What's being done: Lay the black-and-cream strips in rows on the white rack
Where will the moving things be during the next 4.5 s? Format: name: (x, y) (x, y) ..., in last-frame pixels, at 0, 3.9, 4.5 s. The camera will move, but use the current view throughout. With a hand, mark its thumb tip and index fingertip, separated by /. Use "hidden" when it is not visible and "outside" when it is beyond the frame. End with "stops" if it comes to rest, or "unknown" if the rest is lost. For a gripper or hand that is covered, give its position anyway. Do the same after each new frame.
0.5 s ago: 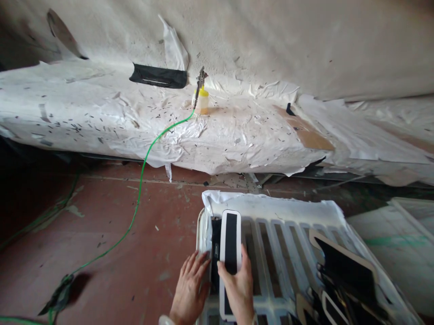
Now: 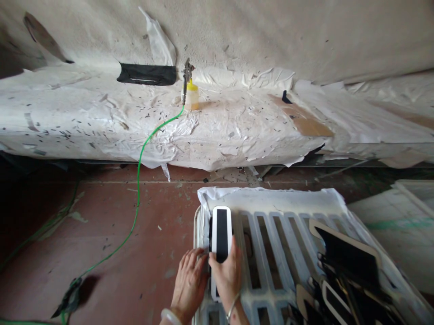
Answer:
black-and-cream strip: hidden (377, 267) (268, 248)
left hand: (200, 272)/(208, 256) (222, 258)/(225, 227) (222, 246)/(225, 226)
right hand: (218, 253)/(234, 239) (358, 271)/(377, 247) (260, 255)/(279, 240)

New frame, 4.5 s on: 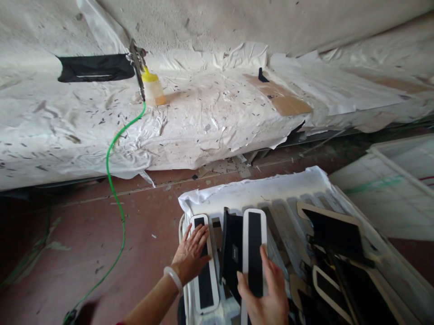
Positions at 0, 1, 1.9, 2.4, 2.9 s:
black-and-cream strip: (253, 259) (221, 251) (228, 256) stops
black-and-cream strip: hidden hidden (392, 301) (383, 296) (398, 304)
left hand: (208, 259)/(211, 233) (211, 243)/(213, 229) unknown
right hand: (246, 270)/(264, 248) (220, 261)/(227, 238) (339, 299)/(347, 282) (374, 306)/(372, 302) (419, 321)/(409, 307)

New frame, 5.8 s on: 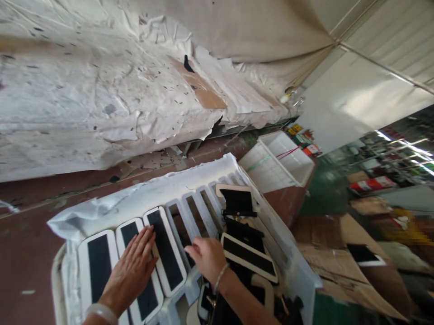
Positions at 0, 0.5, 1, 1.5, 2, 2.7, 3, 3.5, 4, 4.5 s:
black-and-cream strip: (249, 256) (248, 254) (262, 239) (212, 225) (191, 240) (185, 235) stops
left hand: (155, 256)/(155, 234) (163, 255)/(163, 231) (170, 254)/(170, 229) (168, 254)/(171, 230) (170, 250)/(171, 230) (173, 243)/(171, 226) (175, 242)/(171, 223) (175, 242)/(173, 223) (177, 239)/(175, 220) (176, 243)/(175, 221)
right hand: (188, 244)/(195, 251) (253, 272)/(251, 250) (269, 235)/(258, 240) (209, 229)/(209, 238) (191, 239)/(190, 245) (173, 233)/(174, 236) (190, 233)/(190, 213) (187, 225)/(183, 221) (189, 226)/(187, 211) (194, 241)/(196, 242)

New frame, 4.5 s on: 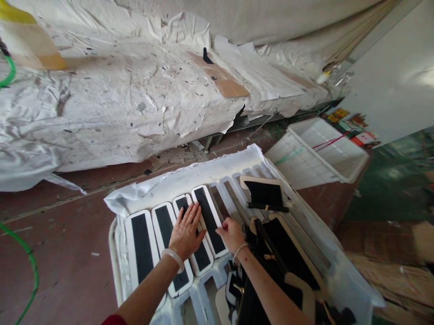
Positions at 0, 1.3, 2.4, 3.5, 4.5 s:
black-and-cream strip: hidden hidden hidden (288, 219) (254, 208)
left hand: (203, 228)/(202, 208) (210, 229)/(206, 210) (211, 230)/(211, 211) (240, 218)/(234, 214) (239, 214)/(239, 214)

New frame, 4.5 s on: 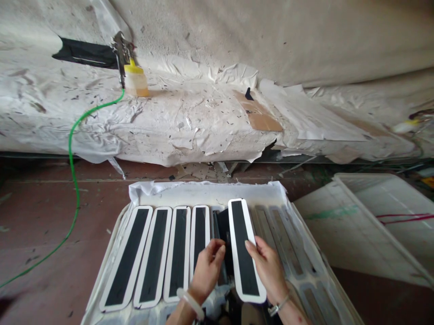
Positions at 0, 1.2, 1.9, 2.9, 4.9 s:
black-and-cream strip: (245, 250) (223, 250) stops
left hand: (226, 248)/(227, 249) (215, 246)/(218, 226) (214, 244)/(217, 223) (220, 253)/(218, 227) (222, 273)/(226, 234)
right hand: (247, 243)/(246, 249) (224, 246)/(226, 253) (221, 242)/(224, 251) outside outside

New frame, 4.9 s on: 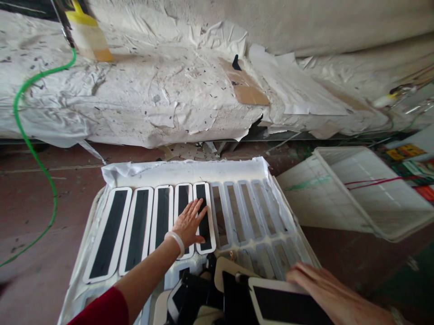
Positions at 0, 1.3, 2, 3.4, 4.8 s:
black-and-cream strip: (290, 304) (240, 218) (225, 213) stops
left hand: (203, 239)/(207, 207) (206, 230)/(211, 208) (212, 221)/(211, 203) (214, 220)/(216, 202) (216, 221)/(215, 202)
right hand: outside/(283, 289) (232, 218)/(229, 219) (220, 215)/(218, 216) (227, 206)/(226, 206) (214, 298)/(216, 290)

